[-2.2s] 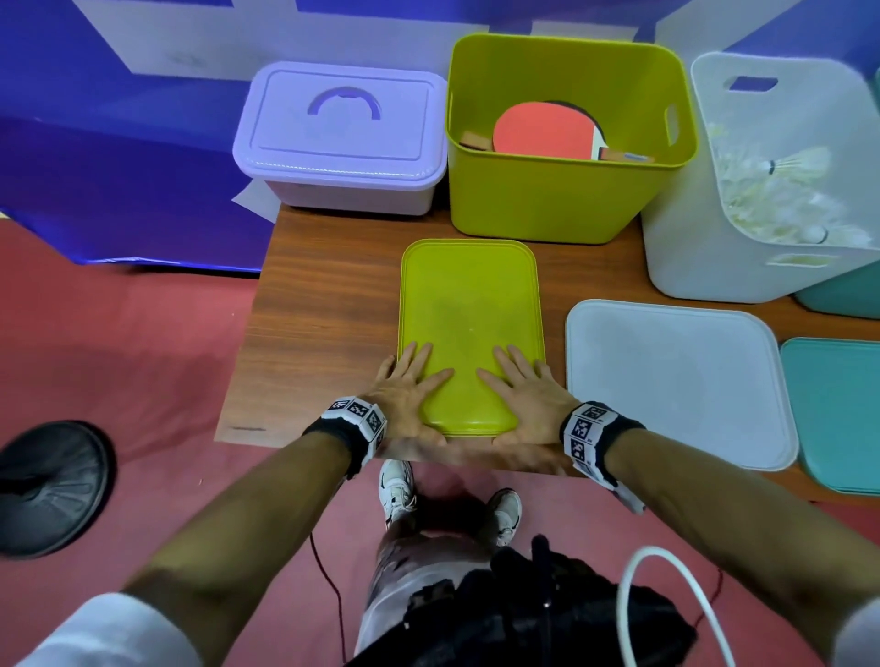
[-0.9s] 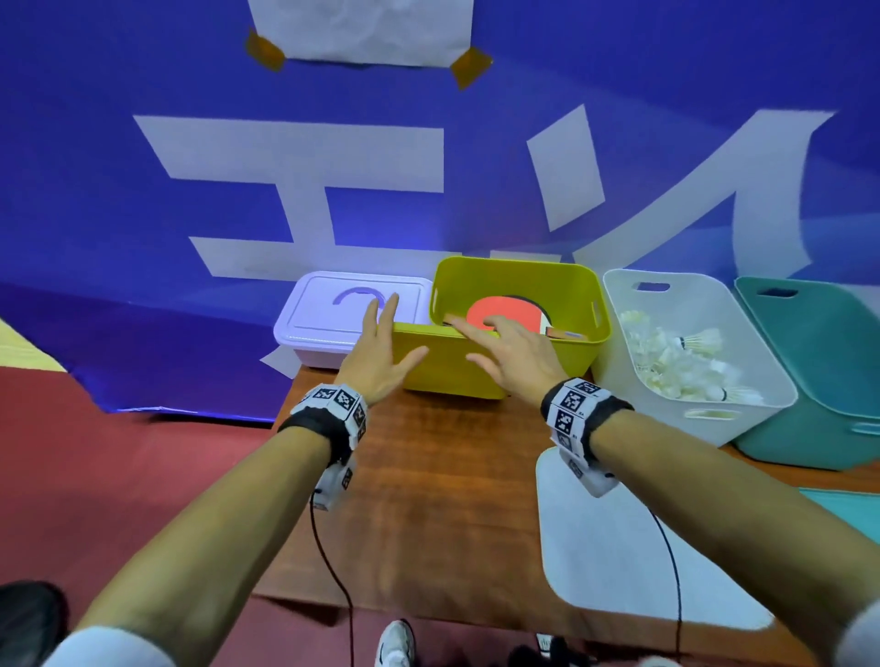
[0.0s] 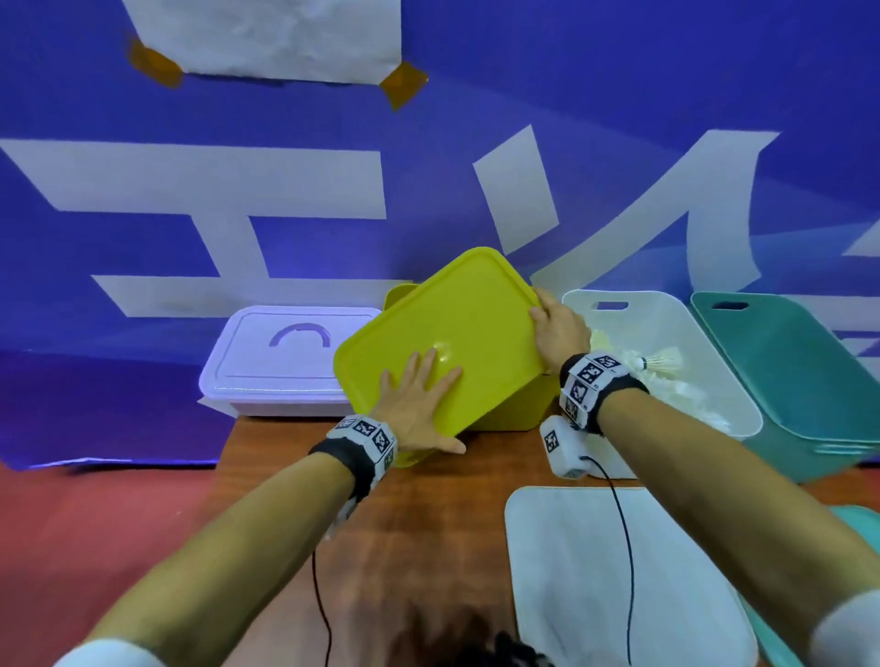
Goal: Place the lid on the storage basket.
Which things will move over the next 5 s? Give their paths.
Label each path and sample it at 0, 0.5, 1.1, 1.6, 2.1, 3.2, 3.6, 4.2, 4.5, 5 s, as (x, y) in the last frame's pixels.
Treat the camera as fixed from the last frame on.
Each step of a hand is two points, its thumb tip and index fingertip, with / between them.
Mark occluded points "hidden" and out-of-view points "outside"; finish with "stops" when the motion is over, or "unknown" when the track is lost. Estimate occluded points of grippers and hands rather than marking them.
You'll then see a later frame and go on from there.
yellow-green plastic lid: (447, 347) (468, 337) (469, 331) stops
left hand: (464, 449)/(459, 366) (460, 414)/(465, 363) (442, 380)/(448, 351) (454, 379)/(457, 350) (453, 373)/(459, 348) (454, 376)/(452, 343) (448, 363)/(436, 334) (452, 362)/(435, 335) (468, 397)/(453, 360) (510, 483)/(501, 436)
right hand: (536, 306)/(537, 289) (556, 356)/(565, 334) (520, 380)/(513, 350) (533, 377)/(521, 355) (529, 369)/(521, 356) (528, 374)/(532, 344) (511, 362)/(523, 336) (511, 361)/(524, 337) (504, 393)/(513, 357) (551, 470)/(545, 423)

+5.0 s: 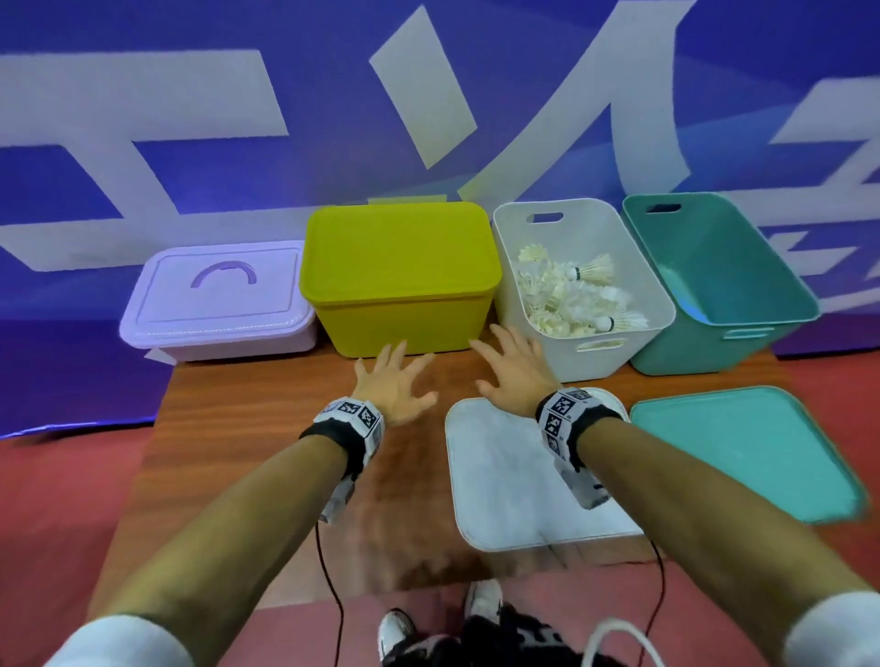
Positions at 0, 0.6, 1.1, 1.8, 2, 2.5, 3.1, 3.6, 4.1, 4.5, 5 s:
white plastic lid: (536, 470) (550, 466) (555, 468) (564, 444) (556, 425) (563, 375) (540, 348) (568, 269) (598, 274) (593, 268) (592, 267)
left hand: (439, 395)/(432, 354) (532, 523)/(522, 470) (544, 567)/(524, 481) (529, 496)/(509, 435) (524, 448)/(502, 406) (533, 377)/(510, 332) (510, 351)/(501, 296) (548, 345)/(537, 293) (585, 359)/(570, 311) (584, 345)/(568, 302) (580, 343)/(571, 303)
right hand: (477, 379)/(472, 336) (558, 536)/(553, 462) (586, 548)/(559, 475) (581, 493)/(562, 444) (573, 452)/(560, 410) (592, 381)/(566, 348) (572, 314)/(564, 273) (630, 258)/(655, 227) (644, 299)/(652, 266) (629, 299)/(636, 274) (624, 299)/(636, 269)

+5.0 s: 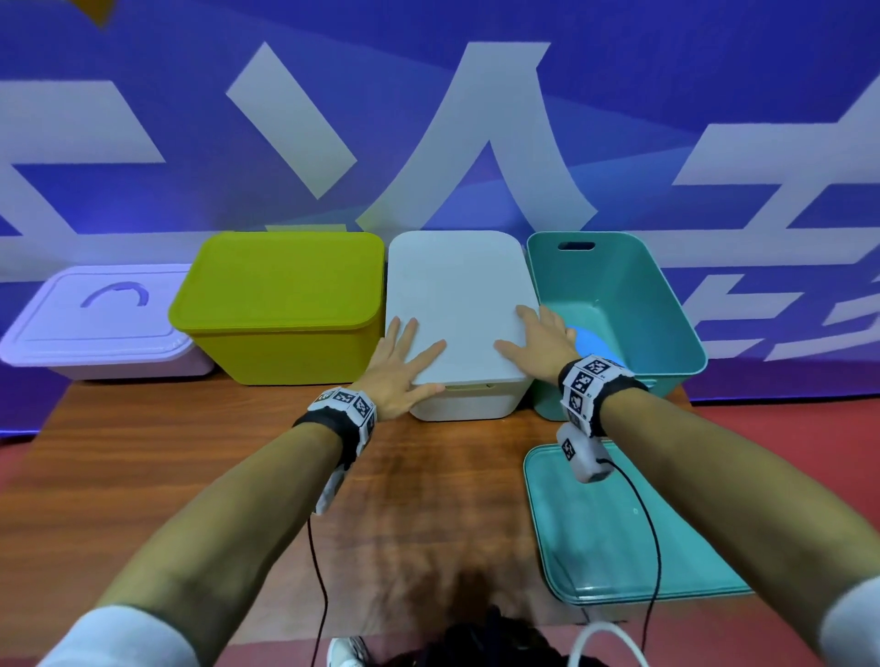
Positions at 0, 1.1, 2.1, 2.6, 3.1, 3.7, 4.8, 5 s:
left hand: (441, 385)/(442, 341) (444, 372)/(438, 337) (436, 308)/(422, 281) (436, 283)/(415, 259) (441, 287)/(420, 262) (463, 370)/(458, 306) (449, 343)/(436, 307) (437, 344)/(424, 307)
right hand: (498, 340)/(520, 309) (497, 342)/(518, 311) (488, 298)/(502, 273) (475, 280)/(493, 251) (479, 288)/(497, 253) (485, 319)/(503, 280) (482, 320)/(494, 290) (480, 336)/(488, 305)

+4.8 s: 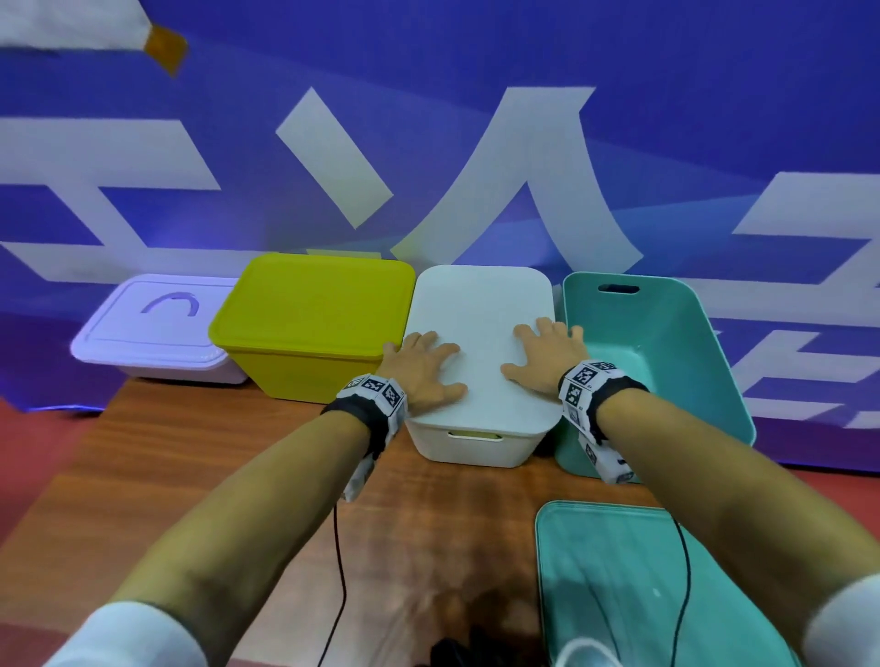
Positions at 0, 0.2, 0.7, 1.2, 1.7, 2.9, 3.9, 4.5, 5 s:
teal plastic lid: (653, 594) (653, 594) (653, 594) (653, 594) (639, 580) (621, 570) (626, 539) (634, 466) (608, 430)
left hand: (464, 386)/(456, 345) (451, 386)/(444, 346) (462, 478)/(466, 421) (536, 573)/(540, 501) outside/(587, 588) outside/(568, 593) (597, 627)/(567, 556) (573, 495)/(561, 458) (570, 369)/(565, 316)
right hand: (503, 364)/(520, 332) (498, 382)/(511, 348) (503, 486)/(502, 425) (586, 569)/(584, 489) outside/(650, 598) outside/(628, 608) (666, 630)/(659, 564) (657, 500)/(656, 454) (667, 372)/(666, 355)

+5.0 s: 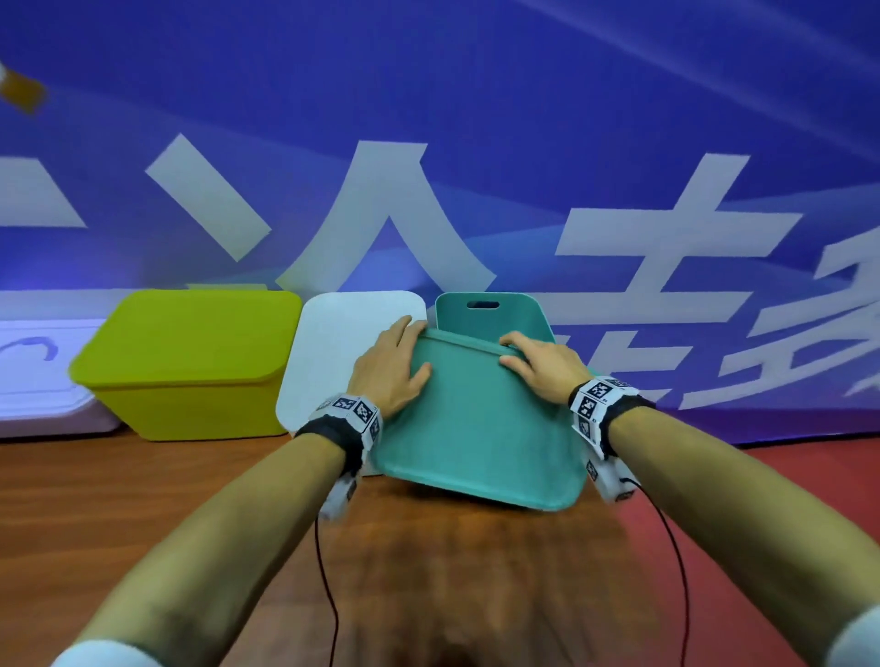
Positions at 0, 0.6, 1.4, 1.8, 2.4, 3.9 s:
teal plastic lid: (478, 419) (494, 352) (513, 367) (512, 364) (511, 351) (512, 350)
left hand: (428, 362)/(421, 320) (473, 385)/(459, 339) (505, 399)/(479, 359) (502, 389)/(474, 354) (501, 371)/(480, 338) (493, 366)/(477, 338)
right hand: (503, 356)/(505, 345) (552, 323)/(563, 326) (531, 379)/(548, 351) (532, 378)/(551, 344) (533, 370)/(555, 334) (532, 363)/(543, 339)

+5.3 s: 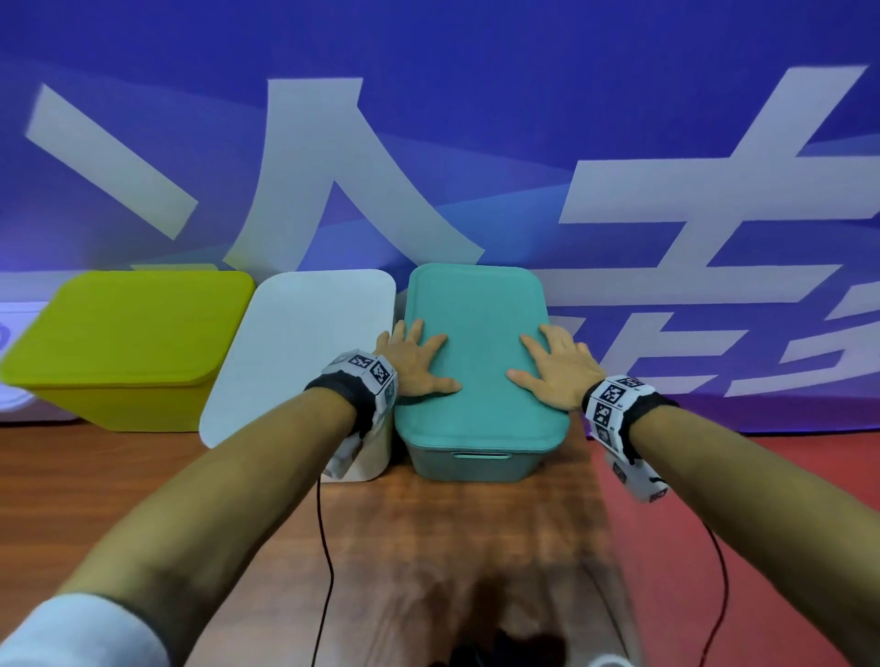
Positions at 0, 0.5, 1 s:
left hand: (459, 383)/(442, 334) (461, 365)/(431, 305) (462, 363)/(431, 304)
right hand: (510, 371)/(526, 334) (504, 340)/(526, 306) (502, 338)/(522, 305)

